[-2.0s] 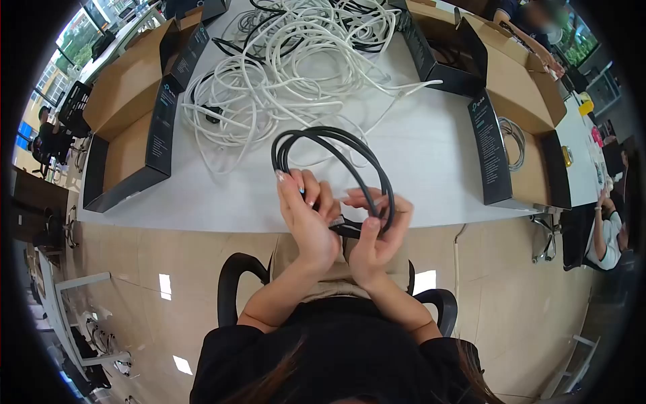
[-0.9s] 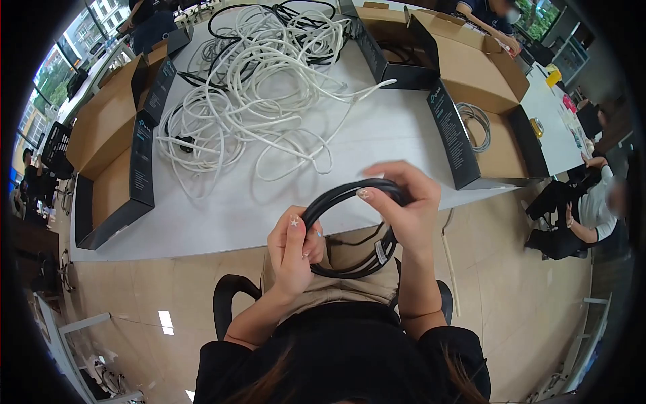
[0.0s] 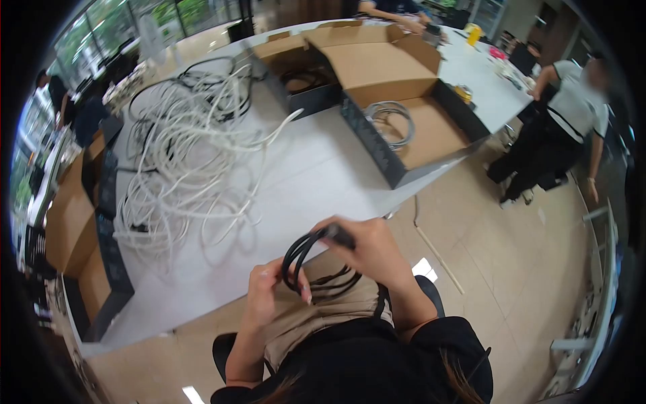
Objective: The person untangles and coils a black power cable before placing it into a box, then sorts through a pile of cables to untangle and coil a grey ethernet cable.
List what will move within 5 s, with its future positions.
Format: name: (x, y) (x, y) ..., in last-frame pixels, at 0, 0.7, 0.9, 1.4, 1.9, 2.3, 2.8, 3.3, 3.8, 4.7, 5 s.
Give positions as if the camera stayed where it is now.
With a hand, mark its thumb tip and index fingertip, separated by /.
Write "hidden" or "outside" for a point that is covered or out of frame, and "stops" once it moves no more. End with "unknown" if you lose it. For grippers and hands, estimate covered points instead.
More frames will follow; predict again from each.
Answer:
black power cable with white label: (321, 263) (379, 283) (379, 291) (352, 287) (313, 243) (316, 235) (261, 246) (244, 230) (256, 231) (256, 240) (254, 245)
left hand: (266, 265)/(303, 282) (333, 286)/(342, 300) (324, 317)/(333, 317) (311, 285)/(314, 284) (257, 250)/(272, 252) (308, 279)/(307, 258) (204, 244)/(236, 242) (203, 244)/(220, 240) (203, 219)/(232, 214) (207, 225)/(224, 204) (218, 228)/(225, 212)
right hand: (326, 240)/(321, 228) (399, 291)/(413, 264) (397, 274)/(406, 283) (353, 281)/(367, 273) (368, 239)/(347, 234) (343, 195)/(328, 200) (295, 219)/(280, 218) (279, 225)/(272, 208) (275, 215)/(276, 211) (285, 204)/(288, 237) (280, 215)/(284, 239)

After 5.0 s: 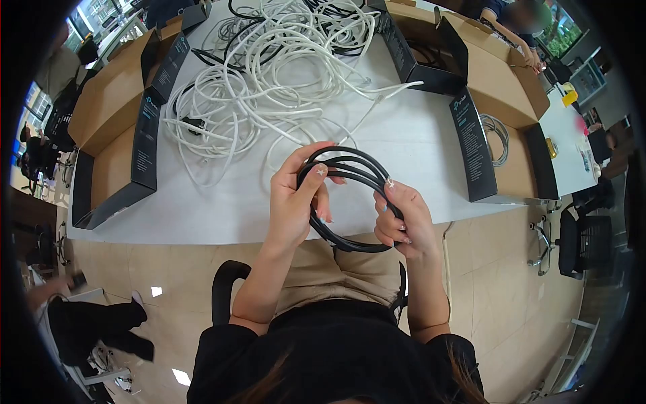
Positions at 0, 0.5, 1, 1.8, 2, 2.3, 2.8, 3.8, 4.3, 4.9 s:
black power cable with white label: (349, 199) (349, 230) (349, 239) (385, 206) (395, 217) (355, 171) (135, 19) (148, 73) (142, 81) (131, 78)
large open black cardboard box: (115, 141) (115, 141) (115, 141) (115, 141) (111, 133) (103, 142) (91, 151) (83, 153) (86, 148) (92, 148)
left hand: (318, 163)/(329, 148) (331, 209)/(346, 204) (320, 266)/(346, 218) (167, 44)/(168, 39) (160, 66)/(152, 64) (142, 79)/(133, 76) (106, 116)/(102, 106) (105, 117)/(100, 107) (107, 114)/(104, 105) (119, 115)/(111, 98)
right hand: (392, 180)/(385, 207) (356, 226)/(370, 176) (412, 199)/(397, 196) (451, 178)/(430, 187) (467, 184)/(441, 190) (461, 124)/(428, 128) outside (158, 50)/(159, 56) (153, 73)/(150, 69) (168, 59)/(166, 59)

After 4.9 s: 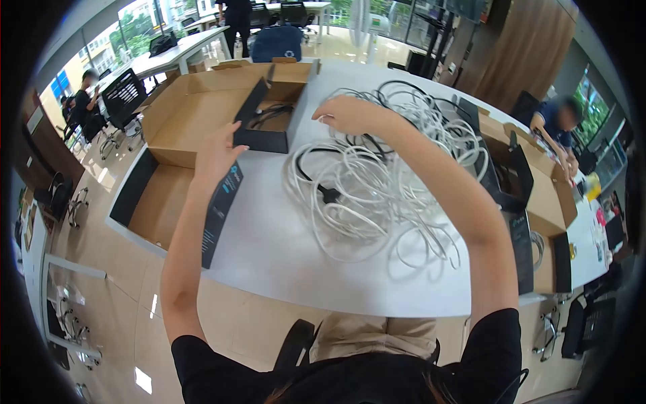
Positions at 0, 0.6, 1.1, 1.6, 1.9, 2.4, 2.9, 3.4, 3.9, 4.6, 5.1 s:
black power cable: (376, 143) (376, 143) (376, 143) (376, 143) (376, 143) (376, 143) (376, 143) (376, 143) (370, 128) (581, 163) (577, 232)
large open black cardboard box: (187, 160) (209, 164) (212, 160) stops
left hand: (244, 148)/(238, 123) (309, 131)/(308, 106) (518, 398)/(537, 403) unknown

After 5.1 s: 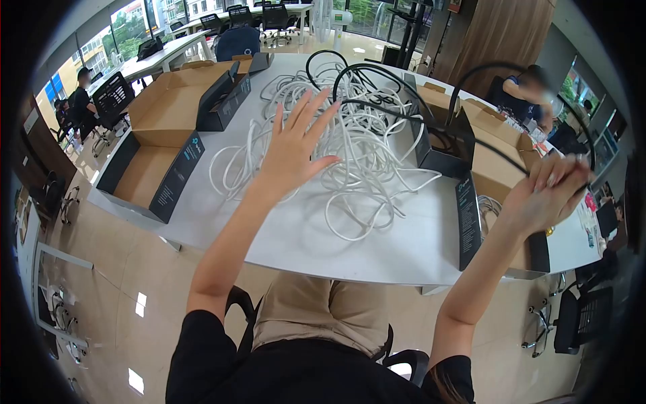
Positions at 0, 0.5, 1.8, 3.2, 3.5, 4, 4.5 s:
black power cable: (505, 157) (474, 207) (411, 234) (358, 263) (350, 258) (358, 228) (329, 219)
left hand: (338, 156)/(334, 120) (348, 148)/(351, 130) (292, 66)/(303, 58) (278, 202)/(237, 156) (314, 223)/(307, 196) (323, 237)/(331, 220) (299, 245)/(330, 248)
right hand: (587, 172)/(576, 153) (549, 248)/(540, 237) (428, 258)/(422, 258) (394, 291)/(368, 239) (343, 335)/(327, 268) (351, 295)/(340, 213) (324, 234)/(318, 198)

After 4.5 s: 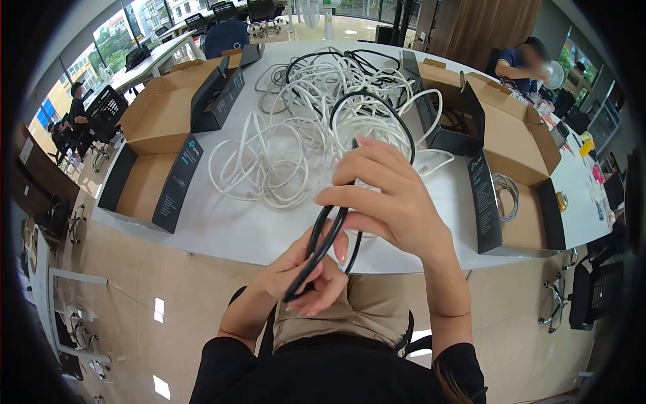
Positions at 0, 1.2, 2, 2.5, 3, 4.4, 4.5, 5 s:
black power cable: (343, 217) (253, 162) (168, 204) (153, 212) (225, 318) (195, 267) (200, 259) (191, 258)
left hand: (314, 255)/(349, 253) (131, 287)/(165, 313) (60, 325)/(66, 319) unknown
right hand: (341, 238)/(331, 198) (372, 155)/(380, 118) (300, 168)/(300, 105) (310, 127)/(317, 75) (313, 117)/(311, 84) (208, 272)/(198, 258) (239, 285)/(227, 259) (295, 300)/(276, 298)

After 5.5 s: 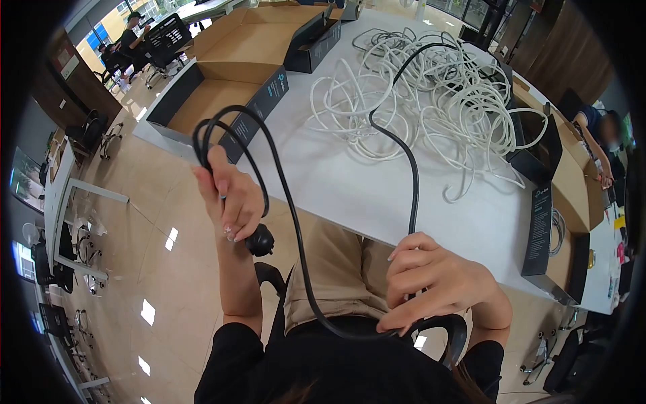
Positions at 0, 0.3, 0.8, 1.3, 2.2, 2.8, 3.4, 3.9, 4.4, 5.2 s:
black power cable: (295, 222) (320, 226) (366, 204) (357, 210) (363, 248) (363, 220) (417, 204) (455, 200) (462, 194) (424, 203)
left hand: (190, 163)/(215, 186) (259, 181)/(287, 210) (325, 232)/(335, 270) (307, 266)/(308, 243) (332, 255)/(349, 256) (253, 200)/(296, 230) (400, 235)/(399, 220) (429, 241)/(432, 208) (422, 243)/(425, 227) (401, 212)/(411, 205)
right hand: (398, 334)/(386, 324) (393, 318)/(376, 308) (419, 140)/(406, 134) (405, 165)/(382, 149) (364, 269)/(378, 236) (395, 248)/(394, 236) (460, 251)/(436, 251) (488, 243)/(464, 245) (506, 239)/(482, 238) (454, 235)/(437, 239)

